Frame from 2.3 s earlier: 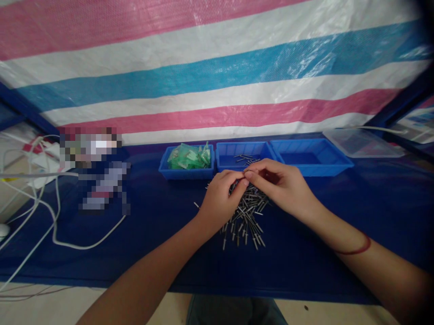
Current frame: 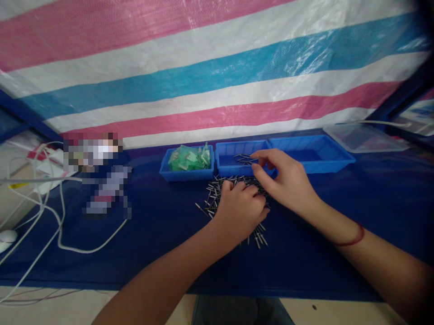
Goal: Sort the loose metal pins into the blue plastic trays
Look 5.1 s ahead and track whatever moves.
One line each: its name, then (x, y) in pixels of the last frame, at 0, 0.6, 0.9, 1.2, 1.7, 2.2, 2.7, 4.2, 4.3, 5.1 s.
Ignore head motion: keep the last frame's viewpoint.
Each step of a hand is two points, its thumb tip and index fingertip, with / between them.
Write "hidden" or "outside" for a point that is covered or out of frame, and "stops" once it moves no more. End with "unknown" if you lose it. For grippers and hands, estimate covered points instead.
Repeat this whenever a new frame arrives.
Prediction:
thin metal pin: hidden (246, 172) (246, 173) (247, 168) (248, 157) hidden hidden hidden hidden hidden
left hand: (268, 210)/(260, 208) (243, 174)/(245, 175) (243, 172)/(241, 172) (243, 173)/(243, 170) (241, 171)/(242, 162) (256, 203)/(251, 203) (251, 196)/(246, 200) (257, 201)/(249, 202) (261, 208)/(251, 205) (267, 210)/(260, 209)
right hand: (256, 167)/(251, 160) (250, 172)/(256, 188) (246, 177)/(248, 188) (247, 173)/(246, 175) (259, 160)/(261, 163) (264, 161)/(264, 166) (262, 166)/(263, 175) (262, 157)/(261, 158) (261, 159)/(260, 160) (258, 166)/(254, 168)

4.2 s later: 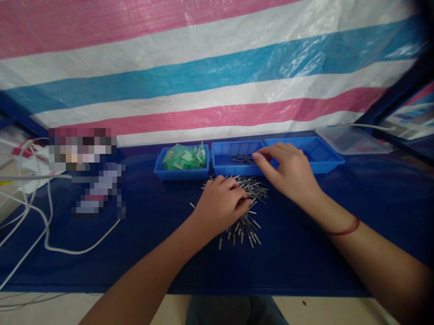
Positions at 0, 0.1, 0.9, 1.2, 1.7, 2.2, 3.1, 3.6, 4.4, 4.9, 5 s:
thin metal pin: hidden hidden hidden hidden (238, 176) (240, 170) (243, 158) hidden hidden hidden hidden
left hand: (251, 200)/(243, 202) (254, 208)/(245, 205) (261, 209)/(253, 209) (258, 201)/(251, 200) (235, 175)/(236, 180) (238, 173)/(239, 174) (235, 178)/(239, 175) (246, 194)/(246, 192) (235, 178)/(239, 176) (233, 172)/(238, 169) (235, 173)/(239, 169)
right hand: (256, 158)/(256, 159) (256, 160)/(254, 160) (252, 166)/(248, 168) (250, 169)/(247, 172) (240, 179)/(243, 190) (240, 176)/(240, 186) (251, 156)/(252, 153) (255, 162)/(251, 161) (248, 180)/(241, 178) (241, 180)/(240, 181) (242, 178)/(241, 181)

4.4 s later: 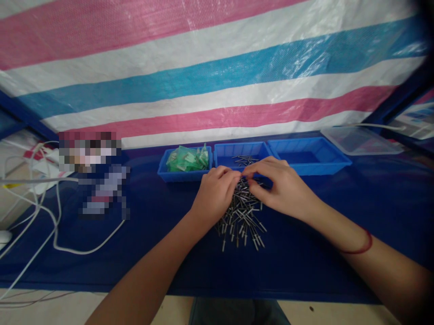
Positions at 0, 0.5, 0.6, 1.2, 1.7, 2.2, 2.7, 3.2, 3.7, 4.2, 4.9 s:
thin metal pin: (242, 176) (240, 175) (241, 175) (243, 173) (241, 167) hidden hidden hidden hidden hidden hidden
thin metal pin: hidden hidden hidden hidden hidden hidden hidden (244, 186) (242, 181) (243, 175) (247, 165)
left hand: (238, 179)/(242, 177) (236, 174)/(241, 170) (238, 175)/(242, 170) (244, 182)/(245, 179) (241, 177)/(236, 169) (244, 202)/(246, 199) (243, 201)/(243, 201) (252, 199)/(244, 190) (249, 190)/(247, 191) (241, 181)/(239, 181) (236, 182)/(238, 176)
right hand: (251, 182)/(244, 180) (244, 182)/(243, 183) (245, 180)/(244, 183) (248, 177)/(246, 177) (250, 172)/(246, 174) (257, 171)/(257, 175) (255, 197)/(255, 200) (250, 190)/(249, 194) (247, 183)/(247, 186) (252, 178)/(246, 177) (257, 171)/(254, 173)

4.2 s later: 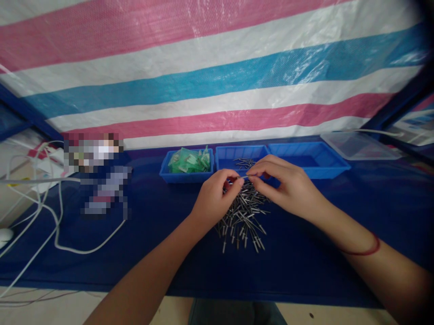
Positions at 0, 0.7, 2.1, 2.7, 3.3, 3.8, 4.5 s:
thin metal pin: (244, 177) (248, 168) hidden hidden hidden hidden hidden
thin metal pin: hidden hidden (248, 189) (248, 183) (243, 181) (257, 155) hidden
left hand: (242, 183)/(240, 183) (238, 184)/(239, 178) (252, 195)/(249, 193) (249, 189)/(249, 191) (245, 186)/(243, 186) (244, 184)/(245, 185) (244, 188)/(247, 190)
right hand: (254, 180)/(248, 179) (258, 174)/(255, 176) (254, 195)/(251, 197) (253, 183)/(251, 181) (253, 184)/(248, 182) (263, 164)/(260, 165) (271, 196)/(275, 200)

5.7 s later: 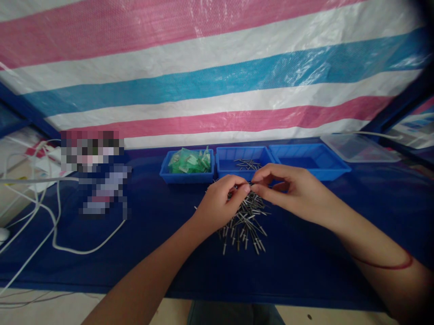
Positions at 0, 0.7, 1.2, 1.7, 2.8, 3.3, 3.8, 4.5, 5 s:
thin metal pin: (250, 184) (246, 184) (252, 163) hidden hidden hidden hidden hidden hidden
thin metal pin: hidden hidden hidden hidden (249, 188) (246, 185) (245, 177) hidden hidden
left hand: (248, 189)/(248, 192) (252, 191)/(250, 191) (247, 184)/(246, 182) (246, 188)/(249, 186) (249, 193)/(250, 192) (252, 194)/(250, 194) (244, 184)/(243, 185) (244, 189)/(246, 189) (244, 190)/(246, 191)
right hand: (254, 190)/(253, 188) (253, 188)/(250, 188) (262, 169)/(257, 171) (266, 189)/(275, 198) (255, 193)/(251, 196) (250, 186)/(248, 188) (254, 181)/(250, 183) (265, 182)/(271, 190) (268, 196)/(269, 199)

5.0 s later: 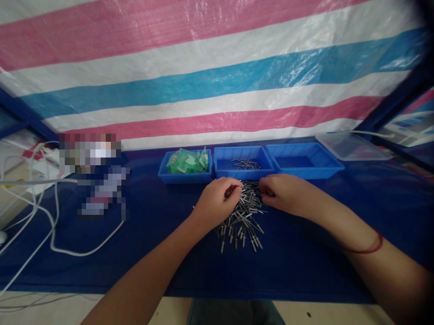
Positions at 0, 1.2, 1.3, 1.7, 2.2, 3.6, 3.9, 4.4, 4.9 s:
thin metal pin: hidden (244, 185) (243, 184) (244, 174) hidden hidden hidden hidden hidden
thin metal pin: hidden hidden hidden hidden hidden (243, 187) (243, 184) (251, 160) hidden
left hand: (242, 190)/(244, 190) (249, 194)/(247, 193) (248, 191)/(245, 191) (240, 183)/(240, 183) (241, 186)/(243, 182) (249, 196)/(244, 200) (246, 192)/(243, 192) (246, 188)/(243, 181) (243, 188)/(244, 184)
right hand: (265, 195)/(266, 198) (247, 184)/(248, 188) (249, 183)/(248, 186) (254, 178)/(251, 181) (267, 179)/(268, 184) (247, 189)/(246, 193) (253, 188)/(249, 190) (260, 167)/(256, 168) (267, 191)/(273, 199)

